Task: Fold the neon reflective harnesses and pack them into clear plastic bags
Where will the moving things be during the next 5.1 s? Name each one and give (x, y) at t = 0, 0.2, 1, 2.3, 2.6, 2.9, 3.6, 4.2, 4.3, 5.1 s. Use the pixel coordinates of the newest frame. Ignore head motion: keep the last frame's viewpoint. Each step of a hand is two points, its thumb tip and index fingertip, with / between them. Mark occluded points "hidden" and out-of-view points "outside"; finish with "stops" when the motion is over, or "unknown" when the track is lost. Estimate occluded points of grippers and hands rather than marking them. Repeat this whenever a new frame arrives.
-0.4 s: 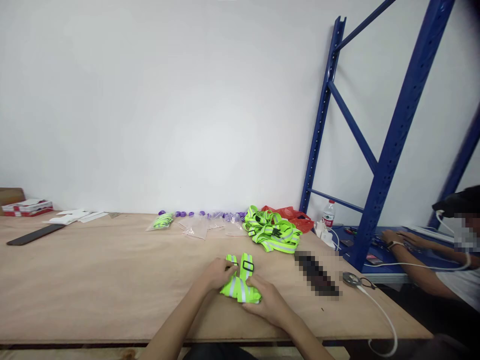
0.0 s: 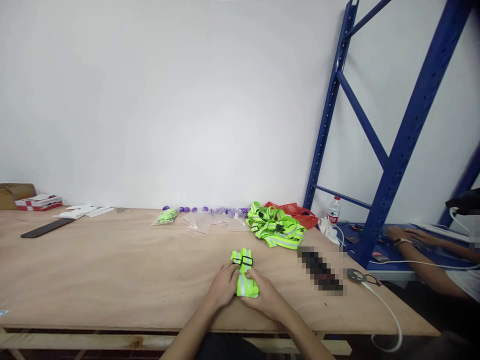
neon reflective harness: (245, 276) (244, 276) (244, 276) (246, 265) (243, 264) (243, 265) (239, 260) (242, 248) (246, 245) (245, 249)
left hand: (238, 270)/(242, 267) (237, 269)/(244, 268) (238, 275)/(239, 265) (238, 248)/(234, 255) (236, 248)/(237, 255) (236, 247)/(238, 254) (231, 241)/(231, 239) (234, 240)/(227, 236) (238, 242)/(230, 239) (244, 246)/(246, 243)
right hand: (245, 298)/(244, 280) (242, 299)/(242, 275) (248, 292)/(240, 278) (250, 253)/(252, 262) (250, 250)/(247, 257) (247, 248)/(249, 255) (232, 251)/(232, 248) (244, 237)/(245, 239) (249, 235)/(250, 236) (246, 236)/(245, 240)

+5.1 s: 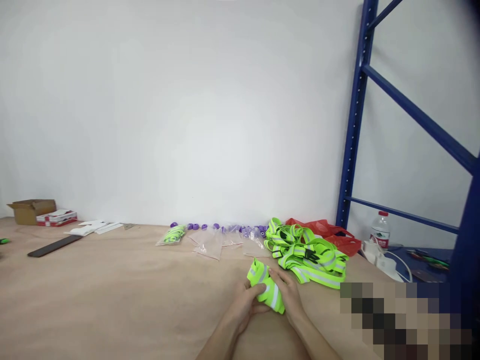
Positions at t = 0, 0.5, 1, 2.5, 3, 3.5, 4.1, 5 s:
neon reflective harness: (266, 286) (265, 285) (253, 276) (262, 276) (248, 284) (242, 277) (249, 277) (256, 270)
clear plastic zip bag: (209, 245) (209, 245) (209, 245) (209, 240) (223, 247) (233, 253) (239, 253) (248, 254)
left hand: (266, 282)/(268, 277) (271, 284)/(269, 276) (263, 275)/(261, 271) (210, 256)/(213, 254) (208, 260)/(219, 247) (221, 274)/(235, 257) (239, 279)/(254, 260) (249, 261)/(249, 259)
right hand: (268, 267)/(265, 271) (267, 266)/(271, 261) (263, 272)/(260, 266) (263, 272)/(267, 265) (250, 295)/(250, 276) (258, 293)/(240, 276) (258, 288)/(244, 273) (260, 274)/(263, 262)

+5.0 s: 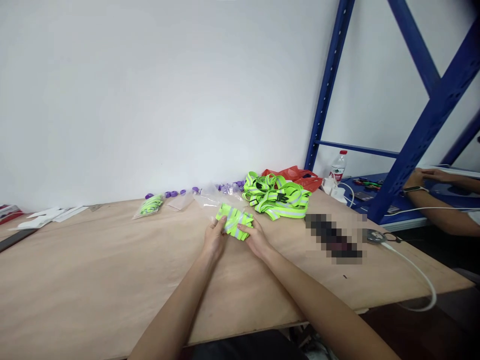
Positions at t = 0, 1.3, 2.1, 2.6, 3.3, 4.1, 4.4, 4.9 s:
neon reflective harness: (235, 221) (228, 210) (220, 209) (229, 209) (229, 210) (241, 230) (237, 242) (237, 248)
clear plastic zip bag: (223, 210) (227, 208) (221, 209) (228, 211) (228, 213) (238, 229) (233, 241) (234, 245)
left hand: (227, 215)/(228, 213) (236, 222)/(233, 218) (232, 222)/(231, 218) (236, 229)/(235, 222) (235, 226)/(235, 224) (205, 209)/(216, 216) (228, 222)/(231, 225) (229, 226)/(231, 232)
right hand: (237, 224)/(241, 213) (238, 221)/(242, 216) (244, 213)/(246, 223) (240, 224)/(242, 220) (243, 217)/(243, 220) (241, 219)/(244, 211) (234, 229)/(233, 223) (241, 219)/(241, 223)

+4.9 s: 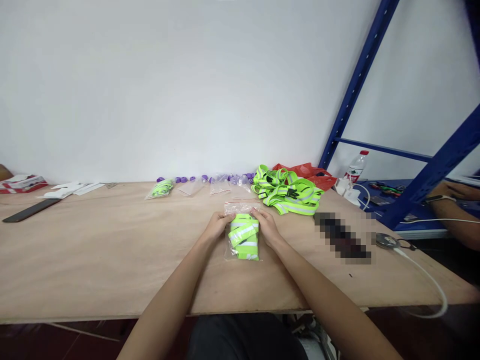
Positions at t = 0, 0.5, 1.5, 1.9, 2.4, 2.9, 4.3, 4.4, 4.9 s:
neon reflective harness: (245, 236) (245, 238) (245, 240) (246, 243) (247, 243) (244, 246) (249, 253) stops
clear plastic zip bag: (244, 232) (245, 235) (245, 236) (245, 239) (246, 239) (244, 242) (249, 250) stops
right hand: (251, 209)/(249, 213) (256, 206)/(255, 210) (256, 207)/(255, 210) (252, 211)/(253, 214) (253, 210)/(253, 213) (250, 211)/(248, 215) (247, 220)/(245, 221) stops

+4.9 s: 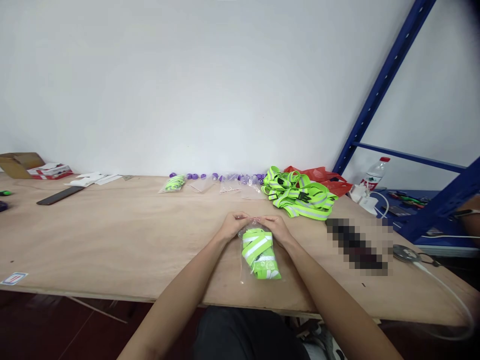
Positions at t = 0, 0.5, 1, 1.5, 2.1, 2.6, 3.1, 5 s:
neon reflective harness: (259, 253) (260, 252) (258, 247) (256, 250) (243, 216) (223, 217) (196, 183) (196, 183)
clear plastic zip bag: (259, 250) (259, 249) (257, 242) (255, 245) (246, 217) (225, 220) (195, 184) (195, 184)
clear plastic zip bag: (202, 184) (202, 184) (202, 184) (203, 185) (191, 190) (150, 195) (151, 192) (203, 188)
left hand: (255, 218)/(253, 221) (251, 213)/(252, 218) (202, 202)/(202, 199) (206, 201)/(205, 195) (186, 198)/(184, 190) (158, 204)/(151, 196) (164, 205)/(161, 192) (209, 204)/(212, 199)
right hand: (256, 219)/(254, 221) (256, 219)/(255, 221) (259, 215)/(259, 217) (256, 217)/(257, 223) (260, 216)/(261, 217) (224, 229)/(225, 228) (189, 210)/(187, 206) outside

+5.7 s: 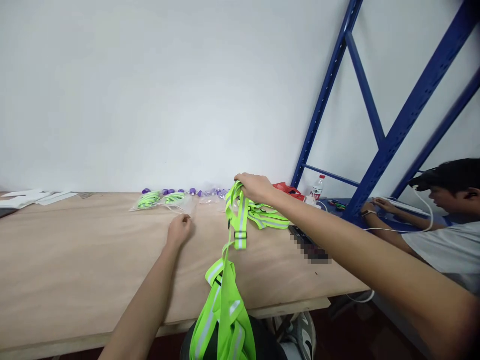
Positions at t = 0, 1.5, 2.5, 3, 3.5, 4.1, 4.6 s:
neon reflective harness: (228, 275) (235, 241) (223, 242) (219, 236) (225, 236) (224, 235) (227, 229)
left hand: (190, 220)/(192, 220) (231, 252)/(233, 241) (211, 221)/(207, 226) (205, 215)/(202, 219) (238, 235)/(237, 241) (237, 239)/(229, 229) (222, 222)/(217, 215)
right hand: (246, 185)/(236, 180) (250, 215)/(249, 216) (235, 249)/(233, 239) (244, 221)/(243, 223) unknown

